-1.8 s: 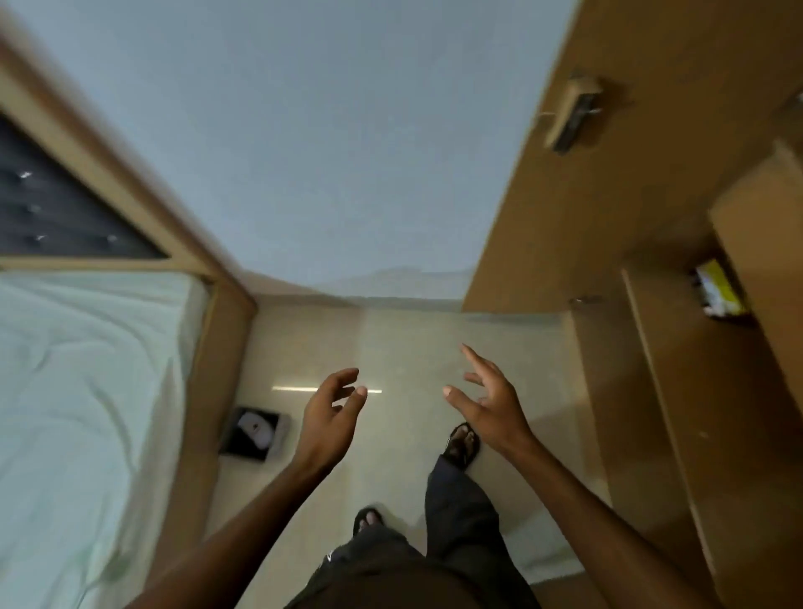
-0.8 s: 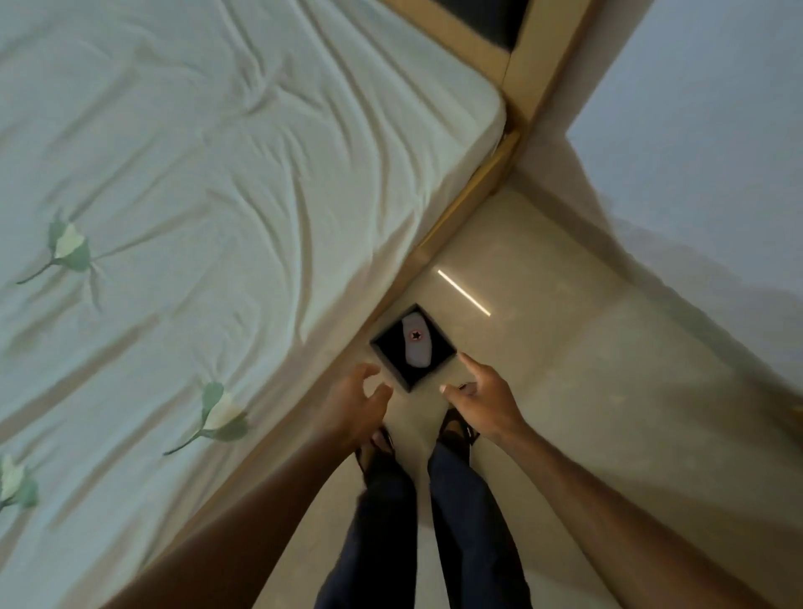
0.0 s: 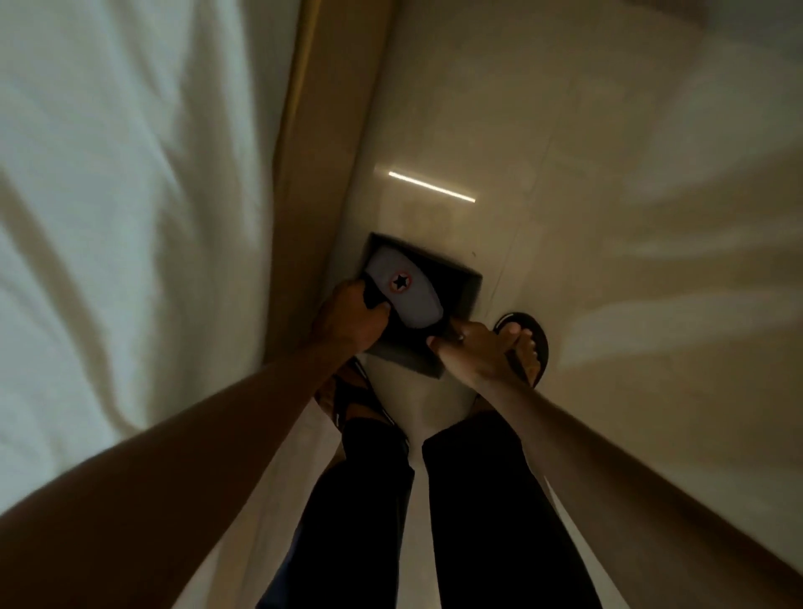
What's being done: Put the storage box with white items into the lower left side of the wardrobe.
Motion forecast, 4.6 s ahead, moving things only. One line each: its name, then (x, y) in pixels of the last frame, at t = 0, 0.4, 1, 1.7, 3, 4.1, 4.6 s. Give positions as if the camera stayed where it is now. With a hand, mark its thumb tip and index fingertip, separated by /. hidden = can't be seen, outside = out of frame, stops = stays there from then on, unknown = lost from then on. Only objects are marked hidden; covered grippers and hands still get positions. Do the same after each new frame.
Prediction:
small patterned storage box with star-logo sock: (417, 303) (593, 387) hidden hidden hidden hidden hidden
left hand: (386, 308)/(379, 305) (541, 468)/(516, 382) unknown
right hand: (435, 338)/(438, 332) (691, 470)/(663, 428) unknown

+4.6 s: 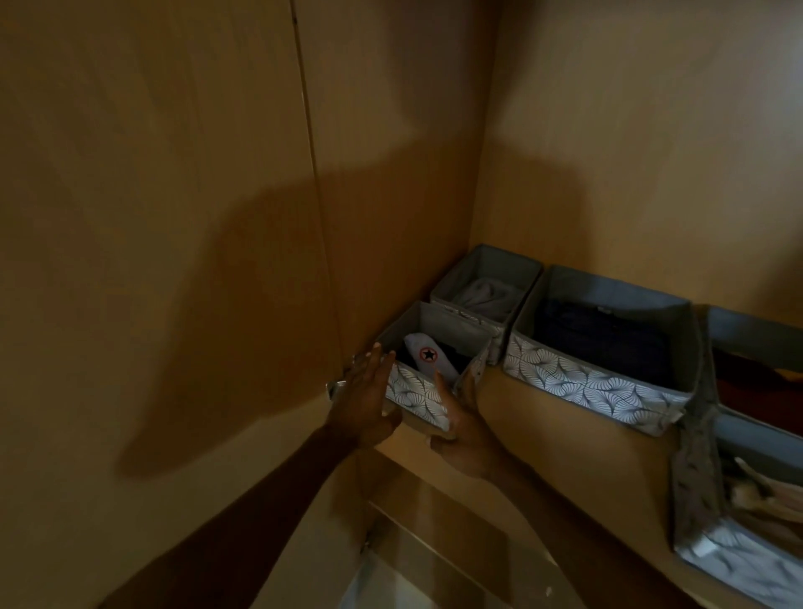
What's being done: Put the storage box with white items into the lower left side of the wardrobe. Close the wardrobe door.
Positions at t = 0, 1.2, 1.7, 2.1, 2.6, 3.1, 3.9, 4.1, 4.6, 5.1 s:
left hand: (403, 408)/(390, 350) outside unknown
right hand: (428, 439)/(439, 367) outside unknown

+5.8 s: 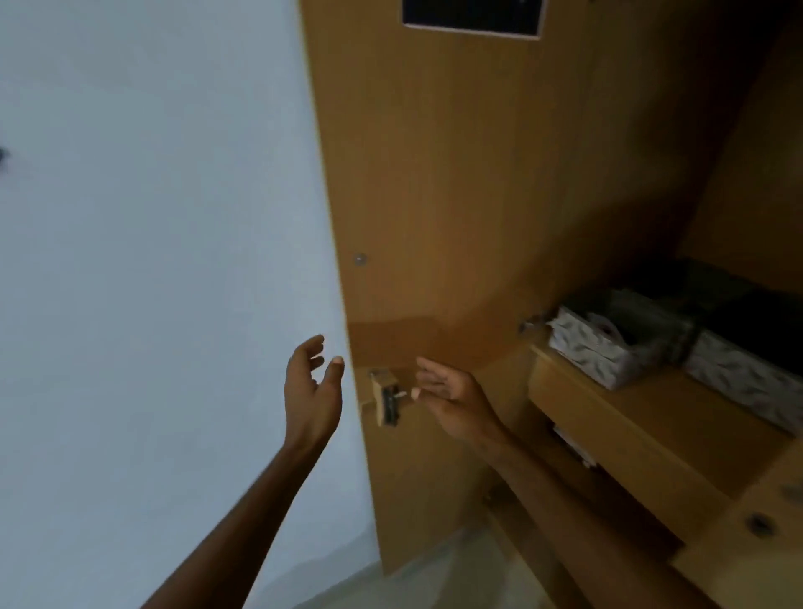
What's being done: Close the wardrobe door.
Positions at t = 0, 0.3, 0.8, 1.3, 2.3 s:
wooden wardrobe door with latch and poster: (439, 270) (451, 262) (516, 285) (620, 309) (644, 272)
left hand: (336, 357)/(326, 337) (339, 313)/(346, 303) (412, 351)/(424, 357) (621, 414)/(628, 422) (788, 389)/(793, 397)
right hand: (415, 393)/(420, 361) (380, 338)/(390, 311) (431, 368)/(496, 320) (668, 416)/outside outside

